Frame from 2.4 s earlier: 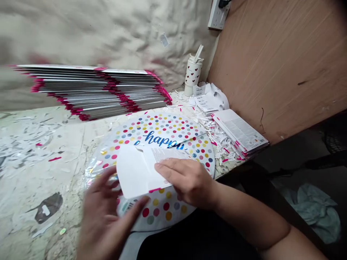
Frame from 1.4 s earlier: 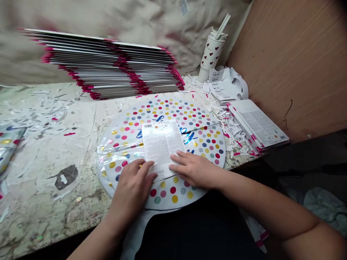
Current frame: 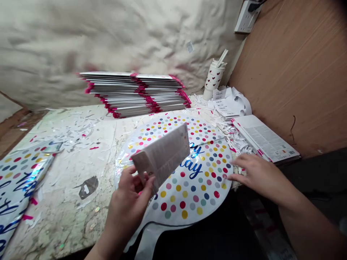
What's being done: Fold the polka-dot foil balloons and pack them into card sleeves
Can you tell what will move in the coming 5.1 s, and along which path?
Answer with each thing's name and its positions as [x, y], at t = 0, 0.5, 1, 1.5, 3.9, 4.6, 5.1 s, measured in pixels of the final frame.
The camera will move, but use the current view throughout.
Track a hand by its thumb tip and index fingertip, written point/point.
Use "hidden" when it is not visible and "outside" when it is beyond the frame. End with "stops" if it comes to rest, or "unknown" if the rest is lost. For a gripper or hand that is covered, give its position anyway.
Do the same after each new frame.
white and pink card sleeve: [163, 155] [193, 107] [154, 73] stops
polka-dot foil balloon: [178, 166] [178, 166] [178, 166] [178, 166] [170, 138] [169, 143] [169, 144]
left hand: [157, 179]/[150, 163] [171, 113]/[179, 103] [160, 75]/[164, 72] unknown
right hand: [227, 174]/[227, 163] [236, 124]/[234, 115] [218, 177]/[211, 172] [209, 201]/[195, 195] [214, 134]/[217, 139] [208, 164]/[208, 155] [211, 125]/[209, 123]

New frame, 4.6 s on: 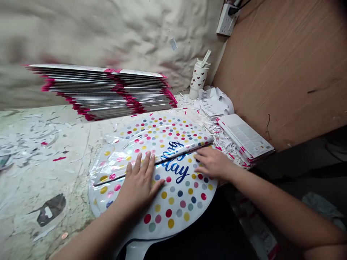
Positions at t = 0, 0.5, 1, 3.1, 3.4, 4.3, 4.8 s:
polka-dot foil balloon: [155, 148] [154, 149] [131, 146] [157, 179] [157, 176] [182, 188] [188, 197]
left hand: [162, 178]/[152, 157] [173, 172]/[159, 152] [168, 184]/[167, 174] [125, 174]/[127, 158] [174, 217]/[175, 186] [168, 194]/[179, 178] [177, 206]/[191, 195]
right hand: [196, 167]/[196, 157] [198, 126]/[195, 125] [111, 172]/[112, 163] [185, 156]/[186, 163] [187, 156]/[185, 154] [202, 190]/[207, 162] [203, 199]/[191, 199]

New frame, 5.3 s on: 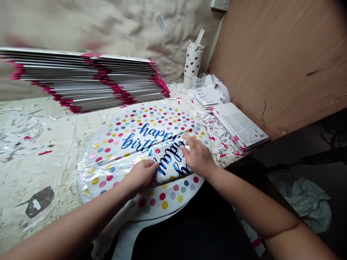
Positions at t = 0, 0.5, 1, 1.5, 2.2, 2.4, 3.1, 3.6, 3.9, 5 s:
polka-dot foil balloon: [171, 162] [169, 158] [147, 143] [161, 174] [168, 136] [166, 141] [161, 152] [160, 154] [154, 154] [139, 163]
white and pink card sleeve: [240, 124] [240, 124] [241, 121] [181, 167] [167, 199] [168, 198] [166, 208] [167, 209] [165, 211] [140, 176]
left hand: [165, 162]/[158, 171] [167, 162]/[158, 164] [139, 144]/[137, 137] [143, 179]/[144, 161] [172, 165]/[162, 161] [171, 164]/[162, 167] [164, 169]/[162, 171] [172, 173]/[169, 175] [167, 173]/[170, 170] [132, 178]/[125, 154]
right hand: [180, 148]/[178, 141] [169, 162]/[166, 145] [239, 146]/[229, 135] [176, 174]/[160, 159] [173, 135]/[174, 133] [175, 139]/[176, 138] [165, 151]/[159, 146] [158, 151]/[155, 148] [146, 150]/[152, 145] [159, 169]/[156, 155]

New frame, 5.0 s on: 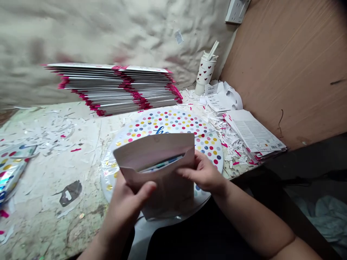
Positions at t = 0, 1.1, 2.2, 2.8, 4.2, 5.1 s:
white and pink card sleeve: [162, 177] [174, 193] [165, 170] [173, 165] [171, 167] [69, 52]
left hand: [157, 178]/[149, 155] [163, 185]/[156, 210] unknown
right hand: [180, 172]/[176, 159] [168, 176]/[166, 178] [181, 185]/[164, 173] [191, 199]/[190, 197] [167, 187]/[168, 188] [200, 139]/[197, 133]

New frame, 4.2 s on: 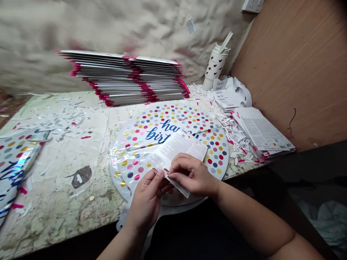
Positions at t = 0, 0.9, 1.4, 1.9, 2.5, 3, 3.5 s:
white and pink card sleeve: [178, 157] [83, 41] [92, 51] stops
polka-dot foil balloon: [167, 141] [167, 141] [167, 141] [167, 141] [169, 146] [170, 146] [169, 148]
left hand: [163, 170]/[164, 173] [73, 37]/[78, 36] [177, 194]/[177, 177] [166, 206]/[178, 196] [166, 192]/[165, 198] [126, 182]/[133, 163] unknown
right hand: [174, 175]/[175, 177] [207, 132]/[204, 126] [193, 202]/[179, 186] [187, 173]/[186, 172] [187, 149]/[185, 146] [186, 168]/[184, 173] [224, 155]/[217, 143]

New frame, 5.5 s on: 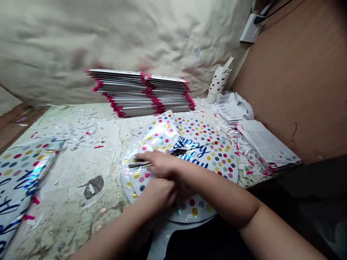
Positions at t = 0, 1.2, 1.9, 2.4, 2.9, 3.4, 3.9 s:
polka-dot foil balloon: [157, 143] [173, 189] [181, 185] [174, 176] [176, 174] [176, 172] [207, 195]
left hand: [171, 186]/[172, 187] [151, 157]/[156, 143] [195, 175]/[196, 159] [160, 183]/[166, 166] [183, 213]/[185, 186] [188, 205]/[182, 183] [184, 195]/[196, 186]
right hand: [149, 168]/[136, 158] [196, 194]/[193, 200] [210, 189]/[202, 190] [193, 154]/[197, 163] [191, 159]/[186, 148] [204, 180]/[198, 181] [218, 191]/[212, 177]

